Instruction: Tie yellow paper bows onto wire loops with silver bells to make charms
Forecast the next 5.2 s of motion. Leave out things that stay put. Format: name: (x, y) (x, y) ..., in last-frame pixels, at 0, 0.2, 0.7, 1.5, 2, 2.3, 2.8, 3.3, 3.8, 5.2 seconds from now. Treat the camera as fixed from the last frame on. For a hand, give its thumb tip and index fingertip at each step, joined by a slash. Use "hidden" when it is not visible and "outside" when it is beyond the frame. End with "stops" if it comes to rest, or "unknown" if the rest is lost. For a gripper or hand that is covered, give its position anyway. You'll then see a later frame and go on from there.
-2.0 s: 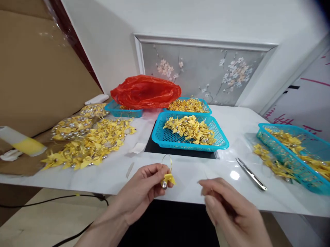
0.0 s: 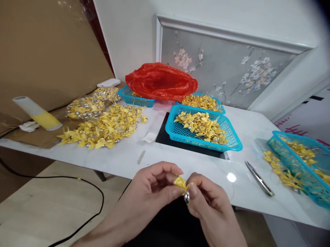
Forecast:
yellow bow charm with silver bell and loop: (183, 187) (187, 188) (183, 189) (186, 196) (182, 198) (183, 190) (186, 191) (185, 193) (184, 191) (182, 185)
left hand: (188, 187)/(186, 179) (186, 194)/(182, 170) (184, 186)/(175, 185) (184, 191)/(170, 190) (181, 186)/(179, 178) (177, 183)/(178, 174) (183, 182)/(182, 189) (180, 191)/(183, 198) (183, 196)/(181, 188) (182, 194)/(179, 182)
right hand: (190, 183)/(187, 199) (194, 179)/(190, 192) (191, 187)/(186, 201) (188, 180)/(186, 200) (190, 178)/(185, 189) (189, 190)/(185, 200) (191, 186)/(189, 204) (191, 188)/(189, 205) (197, 187)/(189, 201) (197, 188)/(188, 189)

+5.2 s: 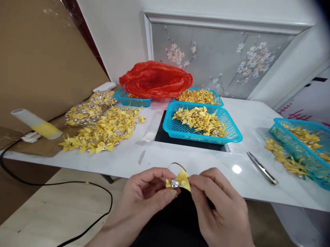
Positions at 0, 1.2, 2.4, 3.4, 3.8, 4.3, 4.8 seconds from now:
yellow bow charm with silver bell and loop: (178, 182) (176, 184) (177, 186) (179, 186) (172, 184) (151, 162) (170, 177)
needle with gold thread: hidden (226, 177) (226, 178) (227, 175) (218, 186) (207, 199) (194, 215)
left hand: (178, 191)/(175, 179) (174, 173)/(175, 185) (174, 177)/(174, 189) (180, 194)/(178, 187) (174, 191)/(181, 188) (152, 167)/(153, 164) (170, 183)/(170, 175)
right hand: (194, 184)/(185, 185) (191, 189)/(178, 189) (189, 188)/(178, 191) (192, 190)/(187, 185) (178, 190)/(169, 192) unknown

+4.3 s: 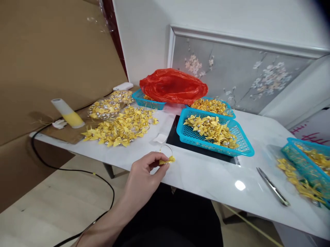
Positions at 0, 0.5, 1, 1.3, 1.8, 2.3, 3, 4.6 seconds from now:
yellow bow charm with silver bell and loop: (167, 160) (187, 175) (187, 175) (189, 176) (189, 177) (193, 178) (193, 182) (199, 206)
needle with gold thread: (223, 201) (211, 213) (195, 198) (192, 190) (193, 193) (190, 194) (194, 201) hidden
left hand: (167, 164)/(168, 162) (186, 181)/(187, 173) (191, 178)/(186, 172) (192, 182)/(187, 175) (191, 182)/(186, 175) (192, 184)/(193, 180) (191, 181)/(192, 184) (196, 199)/(194, 201)

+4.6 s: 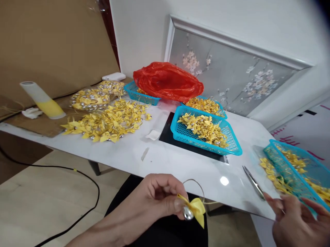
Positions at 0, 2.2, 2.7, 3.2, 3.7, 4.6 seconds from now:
yellow bow charm with silver bell and loop: (193, 208) (180, 194) (186, 189) (185, 182) (182, 175) (183, 168)
needle with gold thread: hidden hidden hidden (189, 201) (196, 199) (188, 185)
left hand: (190, 200)/(187, 203) (184, 204)/(180, 185) (189, 194)/(188, 190) (185, 188)/(184, 177) (179, 169)/(181, 165) (177, 161)/(180, 159)

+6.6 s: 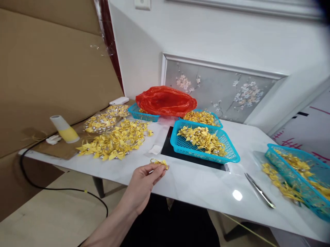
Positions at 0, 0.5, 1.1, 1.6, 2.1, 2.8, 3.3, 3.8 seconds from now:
yellow bow charm with silver bell and loop: (161, 164) (164, 165) (183, 181) (184, 183) (181, 185) (182, 180) (182, 188) (177, 185)
needle with gold thread: hidden hidden (180, 215) (185, 212) (182, 208) (181, 210) (190, 191) (211, 189)
left hand: (168, 166)/(168, 169) (169, 167)/(170, 171) (189, 188)/(192, 200) (185, 189)/(185, 204) (182, 186)/(180, 201) (184, 188)/(191, 193) (182, 187)/(182, 200) (174, 177)/(170, 192)

